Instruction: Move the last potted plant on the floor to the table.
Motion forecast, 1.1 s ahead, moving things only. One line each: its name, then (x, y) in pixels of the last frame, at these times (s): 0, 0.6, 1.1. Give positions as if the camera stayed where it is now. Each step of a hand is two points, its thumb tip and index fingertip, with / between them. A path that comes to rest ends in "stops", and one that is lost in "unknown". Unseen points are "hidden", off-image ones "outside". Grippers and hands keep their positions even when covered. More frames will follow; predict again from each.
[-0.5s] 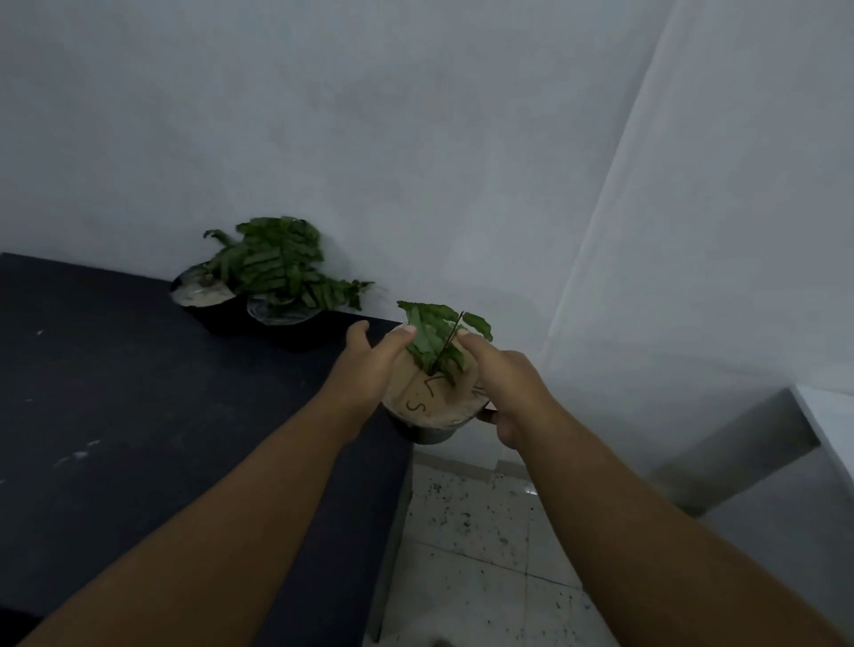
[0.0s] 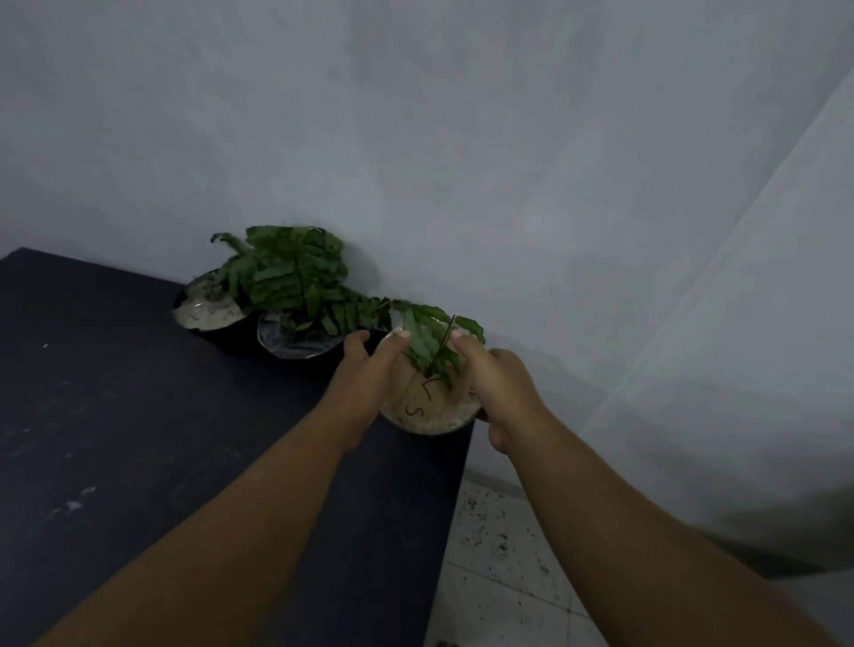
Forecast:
small potted plant with tan cardboard cover: (431, 380) (420, 354) (387, 374)
left hand: (403, 329)/(368, 327) (403, 300)/(378, 311) (359, 372)/(354, 352)
right hand: (448, 330)/(451, 353) (430, 315)/(444, 335) (411, 370)/(430, 368)

